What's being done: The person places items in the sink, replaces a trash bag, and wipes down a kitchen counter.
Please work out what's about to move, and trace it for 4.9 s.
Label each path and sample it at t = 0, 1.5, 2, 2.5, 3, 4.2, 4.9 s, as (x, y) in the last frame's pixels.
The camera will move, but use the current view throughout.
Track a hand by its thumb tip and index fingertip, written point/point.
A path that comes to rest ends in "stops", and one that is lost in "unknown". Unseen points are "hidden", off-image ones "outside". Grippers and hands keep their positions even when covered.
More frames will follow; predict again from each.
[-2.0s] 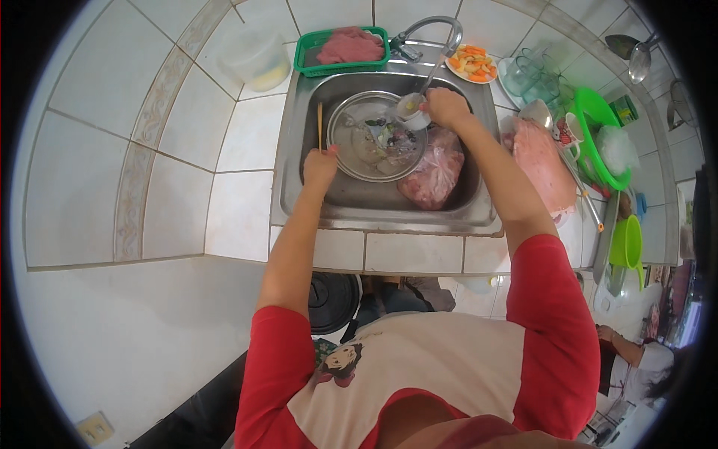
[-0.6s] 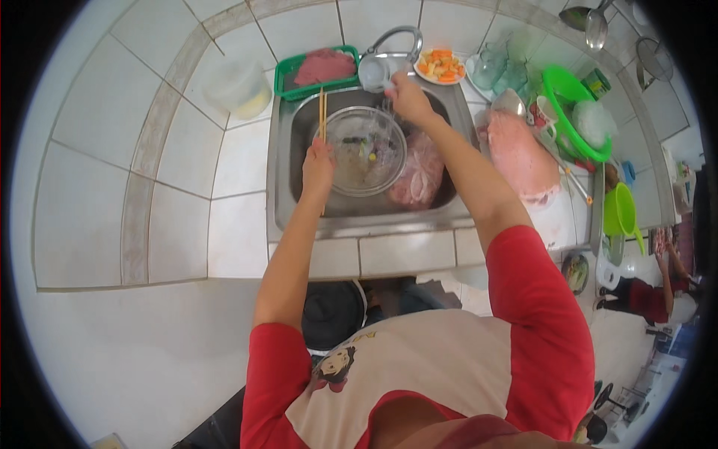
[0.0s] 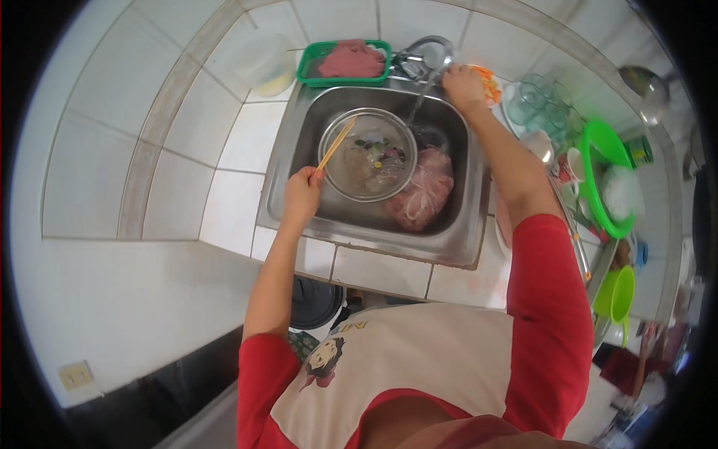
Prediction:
pair of wooden chopsticks: (335, 145) (269, 206) (248, 210) (328, 130) (431, 249) (460, 442) outside
left hand: (321, 171)/(321, 175) (287, 210)/(289, 207) (246, 226)/(235, 218) (265, 248)/(252, 225) (315, 208)/(315, 187) (481, 297)/(477, 289) (584, 365)/(584, 360)
right hand: (454, 80)/(450, 72) (229, 191)/(233, 183) (275, 191)/(266, 181) (355, 200)/(355, 189) (449, 270)/(455, 262) (455, 440)/(453, 438) (498, 447)/(496, 445)

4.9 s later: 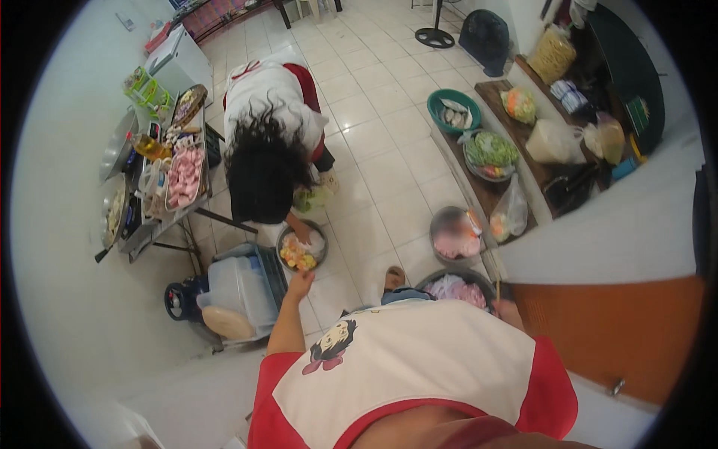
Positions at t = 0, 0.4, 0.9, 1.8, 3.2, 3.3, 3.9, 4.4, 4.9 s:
pair of wooden chopsticks: (498, 294) (432, 91) hidden hidden outside outside outside outside outside
left hand: (307, 277)/(303, 277) (348, 192)/(340, 192) (349, 75)/(345, 82) outside outside outside outside outside outside
right hand: (490, 298)/(489, 302) (436, 106)/(436, 111) (468, 106)/(469, 108) (420, 17)/(422, 18) outside outside outside outside outside

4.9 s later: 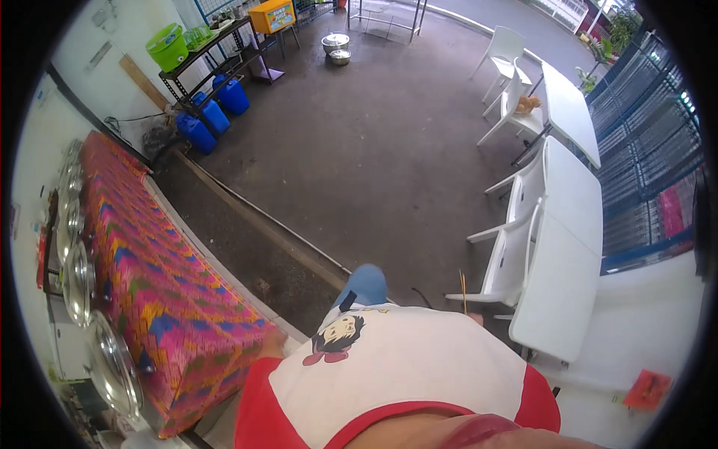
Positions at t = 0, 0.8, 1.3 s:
pair of wooden chopsticks: (463, 294) (467, 137) (424, 37)
left hand: (282, 325)/(281, 327) (388, 68)/(387, 69) (341, 91)/(338, 96)
right hand: (460, 318)/(459, 320) (468, 150)/(469, 153) (429, 42)/(430, 44)

